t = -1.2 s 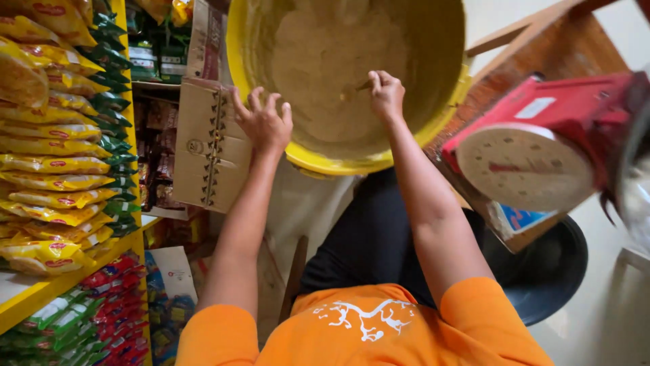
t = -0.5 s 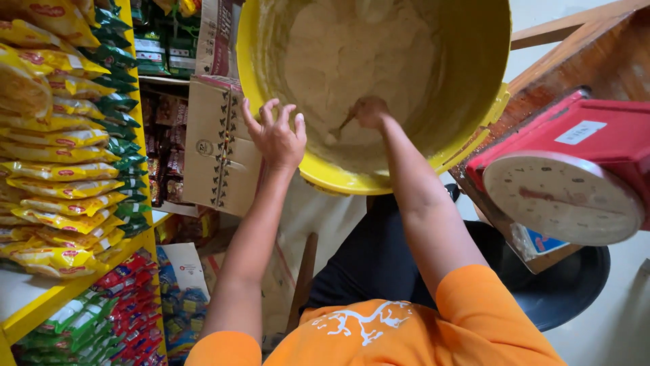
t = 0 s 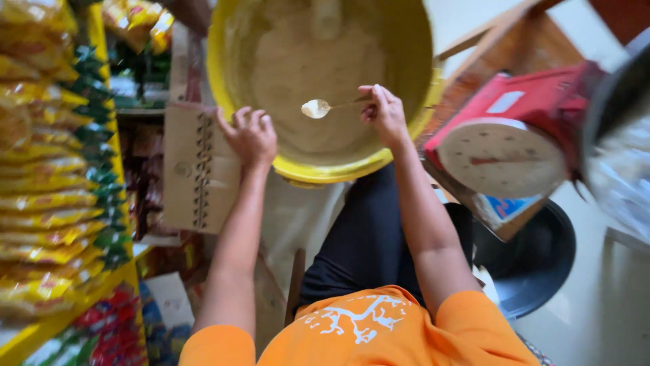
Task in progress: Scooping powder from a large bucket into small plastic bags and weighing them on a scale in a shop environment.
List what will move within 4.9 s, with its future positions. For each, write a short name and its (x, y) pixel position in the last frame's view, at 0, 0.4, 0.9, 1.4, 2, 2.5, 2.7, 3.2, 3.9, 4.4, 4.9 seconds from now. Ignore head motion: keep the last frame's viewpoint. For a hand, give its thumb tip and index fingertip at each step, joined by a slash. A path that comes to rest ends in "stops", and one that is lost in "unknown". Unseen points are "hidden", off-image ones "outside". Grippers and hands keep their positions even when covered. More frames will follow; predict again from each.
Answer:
gold metal spoon: (335, 105) (402, 131) (598, 242) outside outside outside outside outside (432, 158) (347, 112) (334, 108)
clear plastic bag of powder: (625, 173) (625, 173) (625, 173) outside outside (649, 154) (645, 155) (644, 165) stops
left hand: (263, 118)/(262, 113) (262, 120)/(261, 115) (407, 135)/(414, 117) (578, 183)/(605, 196) (583, 184)/(623, 188) (576, 181)/(623, 184) (575, 179)/(620, 186) (582, 177)/(609, 192) (275, 117)/(268, 98) (273, 116)/(263, 108) (277, 119)/(265, 111)
right hand: (375, 87)/(362, 89) (473, 137)/(447, 136) outside outside outside outside outside outside (512, 162)/(484, 155) (348, 109)/(349, 114) (337, 131)/(342, 133)

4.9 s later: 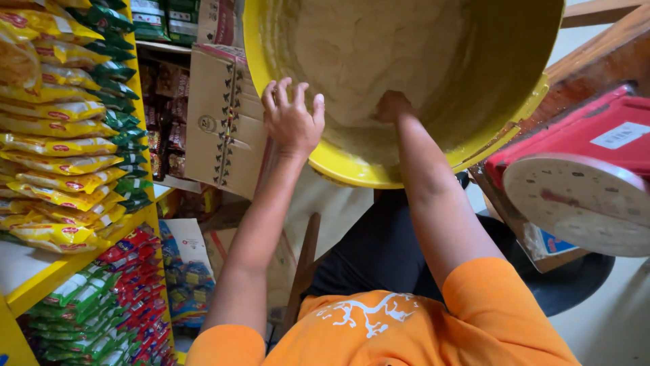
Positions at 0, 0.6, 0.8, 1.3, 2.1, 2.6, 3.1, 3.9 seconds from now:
gold metal spoon: (387, 89) (367, 84) (407, 86) (544, 193) outside outside outside outside
left hand: (317, 100)/(305, 89) (308, 89)/(305, 83) (307, 90)/(306, 87) (307, 88)/(305, 84) outside outside outside outside
right hand: (382, 108)/(386, 111) (405, 76)/(396, 77) (459, 93)/(444, 87) (635, 245)/(595, 224) outside outside outside outside

